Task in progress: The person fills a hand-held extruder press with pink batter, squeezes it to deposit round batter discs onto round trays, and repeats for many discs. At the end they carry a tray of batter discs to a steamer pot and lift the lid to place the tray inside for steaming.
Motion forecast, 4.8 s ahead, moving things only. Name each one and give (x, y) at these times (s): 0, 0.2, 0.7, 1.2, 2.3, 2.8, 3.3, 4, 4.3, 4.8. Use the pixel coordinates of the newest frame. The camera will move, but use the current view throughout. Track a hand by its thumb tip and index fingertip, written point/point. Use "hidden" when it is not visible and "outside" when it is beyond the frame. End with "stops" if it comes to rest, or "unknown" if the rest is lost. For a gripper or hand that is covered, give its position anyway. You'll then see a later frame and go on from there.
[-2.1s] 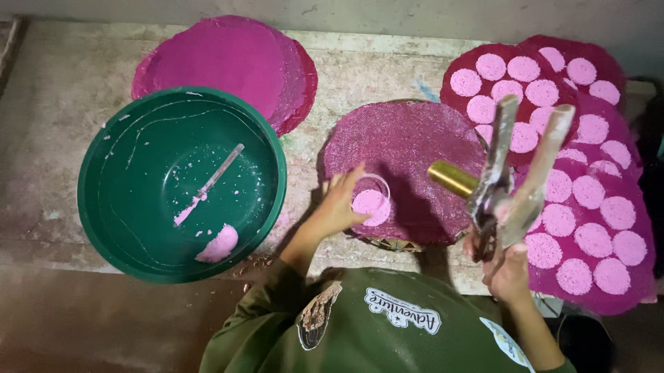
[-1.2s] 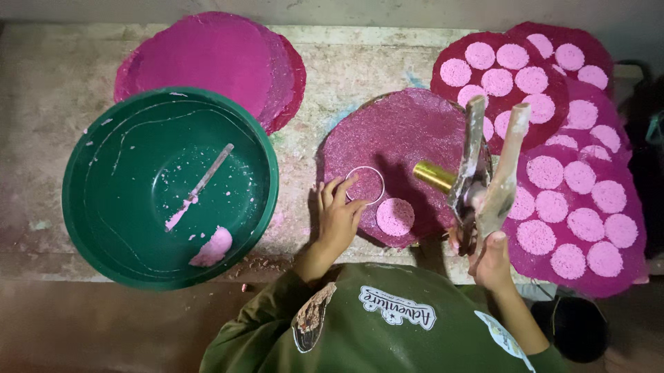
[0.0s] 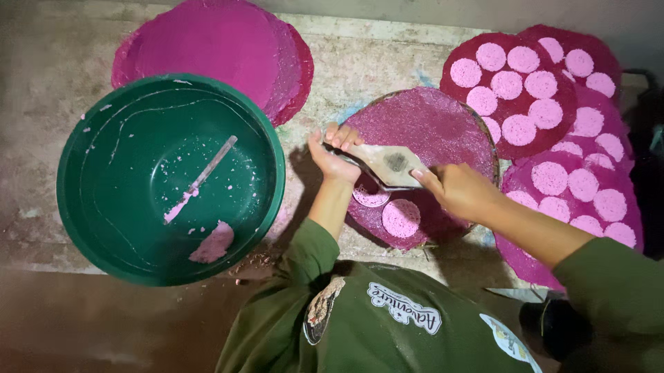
wooden press body with brass barrel: (382, 184) (368, 179) (375, 175) (377, 165) (433, 161) (438, 166) (442, 166) (405, 170) (331, 267) (199, 208)
wooden press handle with white plunger: (394, 164) (378, 160) (386, 154) (391, 147) (453, 158) (458, 167) (461, 171) (429, 173) (370, 282) (303, 257)
white ring mold: (370, 189) (370, 189) (370, 189) (370, 189) (359, 181) (353, 179) (353, 179) (362, 125) stops
left hand: (317, 128)/(328, 140) (299, 119)/(314, 131) (311, 118)/(323, 129) (314, 106)/(337, 109) (345, 185)/(355, 166) (342, 183)/(354, 163) (354, 201)/(350, 152) (385, 191)/(396, 125) (349, 287)/(376, 259) (208, 233)/(227, 217)
right hand: (409, 176)/(425, 192) (402, 172)/(408, 180) (408, 167)/(417, 183) (413, 156)/(426, 177) (464, 184)/(436, 200) (467, 191)/(436, 206) (470, 196)/(438, 205) (436, 210)/(428, 208) (404, 290)/(417, 243) (338, 262)/(336, 237)

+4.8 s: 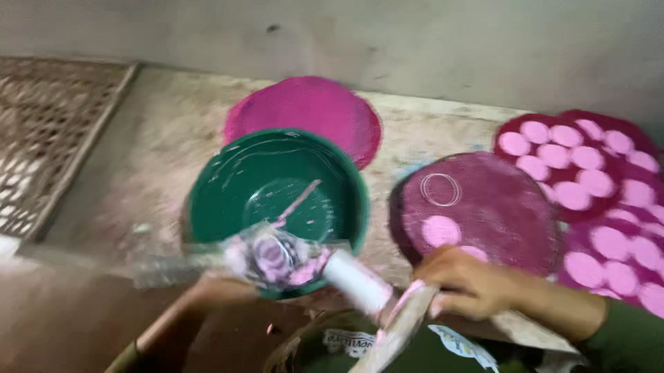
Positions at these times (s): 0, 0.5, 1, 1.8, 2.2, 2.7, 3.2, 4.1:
wooden press body with brass barrel: (270, 257) (225, 232) (234, 267) (226, 267) (223, 254) (251, 253) (243, 239) (205, 226)
wooden press handle with white plunger: (386, 313) (250, 174) (250, 212) (231, 214) (235, 204) (283, 212) (272, 196) (232, 170)
long thin batter spatula: (295, 205) (283, 210) (305, 242) (296, 293) (279, 256) (274, 244) (266, 226) (218, 202)
left hand: (275, 281)/(291, 268) (251, 237)/(246, 219) (255, 249)/(232, 233) (233, 256)/(209, 236) (235, 251)/(210, 221) (268, 258)/(262, 235) (264, 246)/(250, 209) (229, 229)/(205, 193)
right hand: (426, 321)/(416, 297) (310, 186)/(293, 171) (326, 230)/(325, 227) (332, 303)/(338, 304) (310, 256)/(303, 260) (281, 251)/(278, 245) (273, 240)/(268, 232) (282, 209)/(271, 201)

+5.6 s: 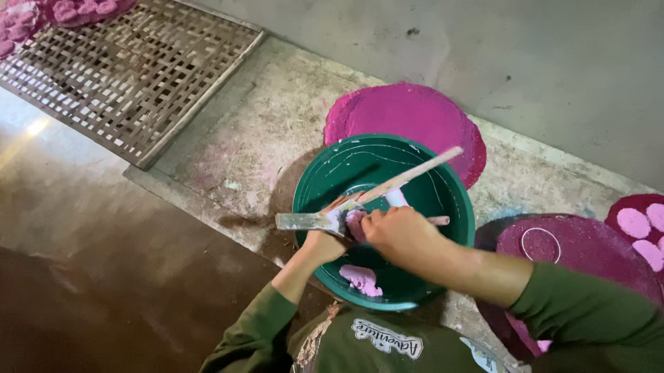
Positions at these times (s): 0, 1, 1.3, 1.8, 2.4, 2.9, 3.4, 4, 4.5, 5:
wooden press body with brass barrel: (348, 222) (327, 179) (304, 176) (433, 278) (529, 332) (607, 353) (608, 355) (600, 342) (544, 358) (526, 313)
wooden press handle with white plunger: (389, 189) (336, 135) (337, 130) (560, 289) (603, 368) outside outside outside (597, 354) (561, 300)
white ring mold: (541, 247) (541, 247) (541, 247) (541, 247) (541, 247) (541, 247) (541, 247) (508, 300) (522, 307) (522, 307)
round woven tray with magenta mesh: (576, 278) (576, 278) (576, 278) (576, 278) (576, 278) (541, 295) (530, 284) (541, 284) stops
long thin batter spatula: (399, 223) (366, 223) (372, 266) (385, 273) (404, 284) stops
left hand: (358, 222)/(360, 199) (336, 183)/(327, 164) (328, 190)/(327, 179) (450, 300)/(458, 269) (514, 352)/(538, 330) (497, 237)/(493, 233) (473, 308)/(451, 277) (496, 329)/(497, 319) (515, 260)/(563, 250) (480, 231)/(491, 228)
right hand: (384, 234)/(382, 224) (381, 241)/(371, 223) (382, 275)/(375, 259) (571, 293)/(593, 220) outside/(573, 339) outside outside outside outside (597, 327)/(577, 367)

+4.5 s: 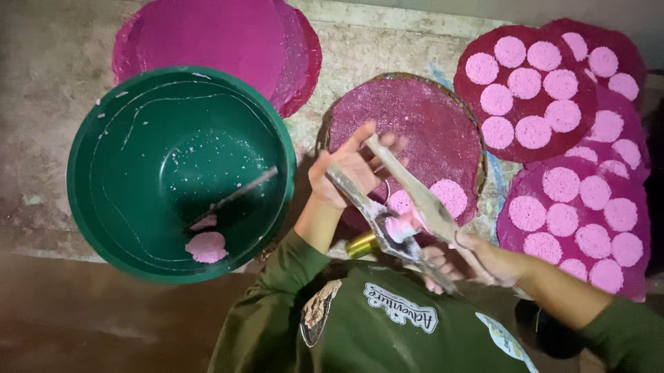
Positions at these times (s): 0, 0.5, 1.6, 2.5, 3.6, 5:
wooden press body with brass barrel: (389, 234) (373, 197) (371, 194) (397, 164) (485, 184) (387, 178)
wooden press handle with white plunger: (431, 212) (401, 172) (396, 174) (443, 177) (522, 201) (400, 160)
white ring mold: (376, 194) (376, 194) (376, 194) (364, 187) (368, 146) (371, 179)
left hand: (328, 154)/(371, 124) (309, 130)/(318, 123) (313, 123)/(327, 123) (364, 201)/(353, 150) (358, 180)/(362, 161) (319, 120)/(330, 131)
right hand: (464, 224)/(431, 252) (435, 184)/(434, 224) (415, 186)/(424, 219) (462, 210)/(426, 199) (528, 242)/(488, 213) (413, 171)/(438, 193)

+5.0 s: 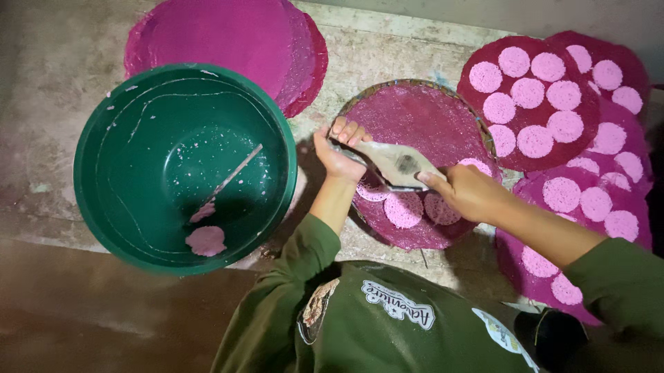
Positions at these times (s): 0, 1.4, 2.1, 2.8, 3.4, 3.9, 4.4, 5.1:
wooden press body with brass barrel: (389, 182) (382, 167) (450, 172) (486, 193) (481, 192) (482, 197) (478, 198) (484, 196)
wooden press handle with white plunger: (403, 165) (398, 154) (472, 176) (508, 200) (504, 199) (504, 204) (501, 203) (508, 199)
left hand: (325, 123)/(335, 134) (335, 127)/(358, 132) (356, 202)/(363, 195) (360, 197)/(363, 187) (361, 204)/(366, 164) (353, 202)/(361, 197) (356, 184)/(356, 180) (368, 198)/(368, 145)
right hand: (415, 177)/(440, 199) (420, 163)/(418, 161) (486, 207)/(453, 204) (510, 230)/(472, 221) (507, 232)/(469, 220) stops

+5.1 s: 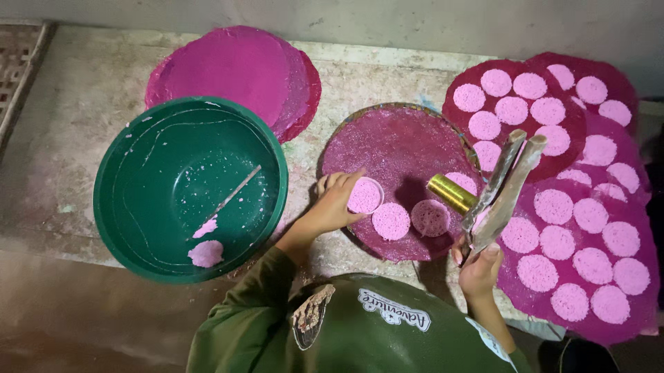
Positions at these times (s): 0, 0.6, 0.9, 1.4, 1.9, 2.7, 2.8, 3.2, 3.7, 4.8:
wooden press body with brass barrel: (475, 210) (349, 294) (301, 327) (156, 231) (134, 227) (170, 226) (166, 226) (174, 219) (185, 210) (143, 196)
wooden press handle with white plunger: (498, 212) (390, 303) (333, 340) (248, 211) (145, 170) (168, 175) (162, 176) (181, 167) (212, 166) (159, 141)
white ring mold: (364, 195) (366, 148) (366, 148) (366, 148) (366, 148) (366, 148) (366, 148) (366, 148) (366, 148) hidden
long thin batter spatula: (227, 201) (227, 201) (227, 201) (227, 201) (230, 197) (269, 249) (265, 254) (242, 214) (201, 196) (126, 169)
left hand: (364, 215)/(362, 165) (355, 337)/(382, 300) (304, 318)/(316, 303) (161, 256)/(193, 246) (161, 214)/(140, 198) (182, 220)/(144, 195) (178, 220)/(141, 197) (187, 216)/(148, 184) (203, 217)/(197, 183) (150, 186)/(144, 151)
right hand: (499, 248)/(464, 238) (417, 321)/(434, 273) (357, 337)/(371, 303) (282, 188)/(264, 181) (236, 182)/(226, 176) (299, 256)/(291, 249) (292, 257)/(282, 251) (265, 213)/(269, 219) (229, 206)/(221, 199) (186, 175)/(181, 164)

